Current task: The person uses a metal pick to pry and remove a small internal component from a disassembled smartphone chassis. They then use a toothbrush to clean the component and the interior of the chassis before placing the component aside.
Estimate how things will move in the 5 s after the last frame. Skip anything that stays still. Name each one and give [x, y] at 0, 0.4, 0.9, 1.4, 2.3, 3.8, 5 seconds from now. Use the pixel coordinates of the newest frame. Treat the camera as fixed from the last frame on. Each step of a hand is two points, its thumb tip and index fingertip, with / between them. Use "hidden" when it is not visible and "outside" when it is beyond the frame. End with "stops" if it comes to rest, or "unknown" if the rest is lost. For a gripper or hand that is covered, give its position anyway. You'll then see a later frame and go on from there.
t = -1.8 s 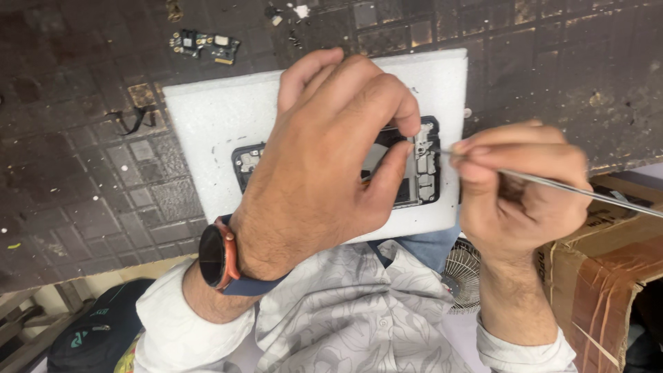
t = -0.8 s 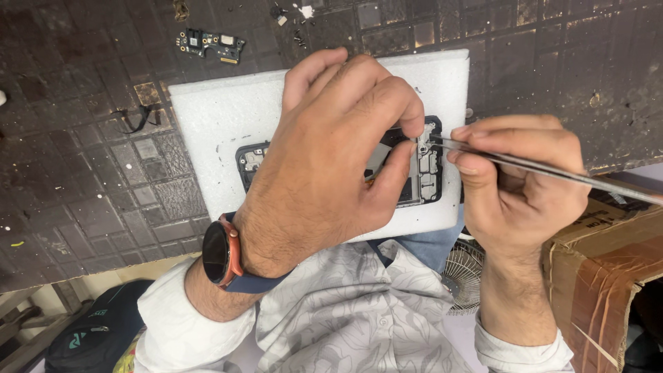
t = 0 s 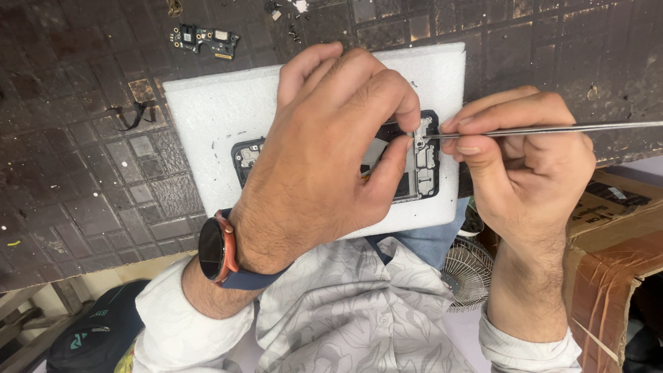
long metal tweezers: [549, 130] [547, 125] [547, 136] [555, 126] [583, 117] [592, 109] [595, 137]
left hand: [401, 140]/[408, 121] [403, 149]/[411, 125] [432, 168]/[426, 150] [433, 162]/[424, 162] [430, 157]/[411, 153] [392, 134]/[371, 139] [153, 155]/[167, 146]
right hand: [460, 128]/[479, 117] [472, 127]/[483, 126] [480, 144]/[488, 134] [499, 140]/[504, 130] [599, 118]/[536, 127] [567, 118]/[523, 116] [519, 152]/[508, 135]

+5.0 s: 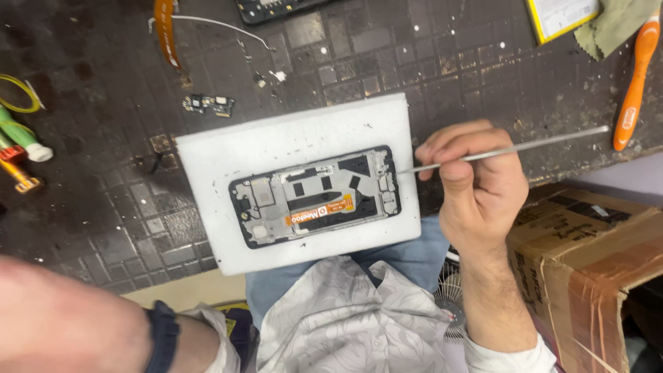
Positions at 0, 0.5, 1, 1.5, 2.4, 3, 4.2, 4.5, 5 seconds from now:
long metal tweezers: [504, 151] [474, 147] [474, 158] [477, 157] [477, 163] [472, 160] [473, 164] [480, 159] [469, 160]
left hand: [172, 168]/[181, 165] [354, 148]/[351, 142] [353, 153]/[345, 151] [355, 154]/[347, 149] [358, 152]/[346, 144] [355, 155]/[346, 145] [358, 163]/[338, 156] [356, 163]/[336, 155] [359, 159]/[341, 148]
right hand: [449, 167]/[447, 156] [407, 156]/[417, 156] [401, 160]/[415, 158] [406, 159]/[420, 159] [401, 158]/[417, 163] [395, 160]/[413, 158] [403, 159]/[417, 162] [409, 157]/[422, 163] [400, 159]/[415, 157]

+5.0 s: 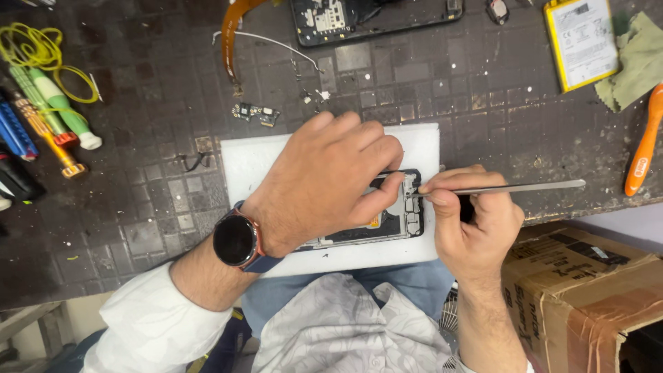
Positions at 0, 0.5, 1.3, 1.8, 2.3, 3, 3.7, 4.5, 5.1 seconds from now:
long metal tweezers: [499, 190] [500, 194] [501, 193] [504, 193] [505, 194] [498, 198] [500, 205] stops
right hand: [434, 182]/[447, 182] [429, 183]/[446, 184] [437, 180]/[451, 185] [440, 178]/[452, 182] [442, 180]/[454, 181] [439, 186]/[449, 184] [446, 189]/[455, 186] [431, 191]/[444, 188] [432, 189]/[445, 192]

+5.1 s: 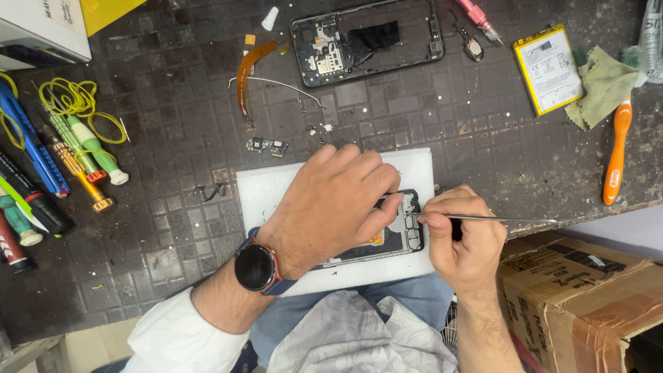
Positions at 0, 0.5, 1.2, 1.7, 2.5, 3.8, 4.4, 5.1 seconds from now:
long metal tweezers: [485, 218] [485, 217] [483, 217] [481, 216] [481, 211] [485, 213] [484, 216] [519, 128]
right hand: [427, 205]/[439, 208] [428, 202]/[439, 203] [425, 206]/[438, 206] [422, 205]/[434, 206] [420, 203]/[431, 205] [427, 202]/[435, 206] [428, 203]/[437, 205] [510, 157]/[515, 163]

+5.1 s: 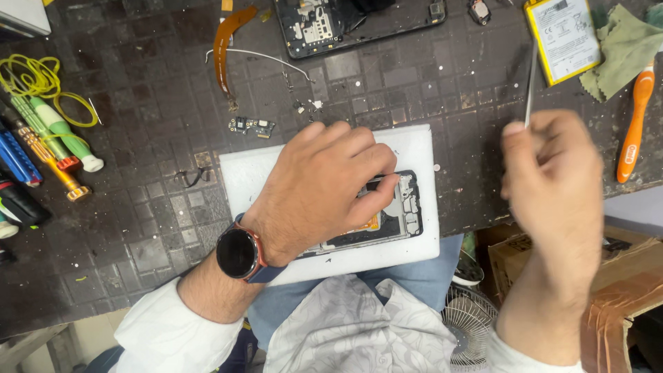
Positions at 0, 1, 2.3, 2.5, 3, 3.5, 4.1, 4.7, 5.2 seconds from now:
long metal tweezers: [529, 104] [516, 54] stops
orange and white toothbrush: [641, 98] [473, 267] [432, 257] [428, 250] [434, 273] [516, 235] [584, 83] [566, 87] [560, 92]
left hand: [388, 181]/[380, 173] [388, 170]/[376, 164] [391, 173]/[373, 160] [392, 181]/[374, 161] [390, 194]/[374, 169] [392, 189]/[373, 173] [358, 161]/[358, 164] [120, 112]/[91, 91] [57, 135]/[99, 119]
right hand: [518, 136]/[523, 143] [493, 302]/[499, 276] [455, 294]/[450, 263] [449, 282]/[448, 254] [458, 307]/[453, 280] [512, 263]/[532, 254] [575, 142]/[556, 142] [566, 146]/[546, 145] [563, 150]/[544, 152]

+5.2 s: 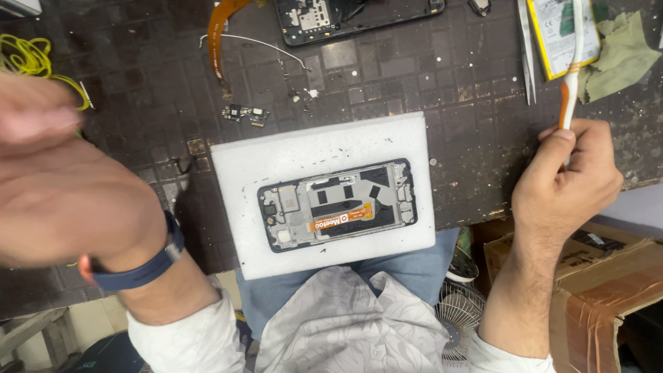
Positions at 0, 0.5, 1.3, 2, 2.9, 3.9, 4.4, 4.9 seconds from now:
orange and white toothbrush: [571, 83] [574, 83] [574, 84] [576, 83] [595, 169] [412, 232] [409, 241] [409, 244]
small black circuit board: [247, 114] [244, 116] [243, 123] [263, 106] [374, 179] [376, 190] [377, 192] [382, 205]
left hand: [31, 121]/[80, 104] [240, 129]/[240, 111] [242, 127]/[235, 113] [260, 128]/[265, 95] [363, 176]/[375, 148] [372, 190]/[373, 172] [372, 190]/[374, 173] [372, 204]/[375, 184]
right hand: [571, 144]/[550, 146] [573, 144]/[549, 146] [573, 144]/[549, 146] [574, 146]/[550, 150] [537, 180]/[537, 177] [415, 253]/[422, 222] [413, 265]/[421, 234] [412, 268]/[423, 236]

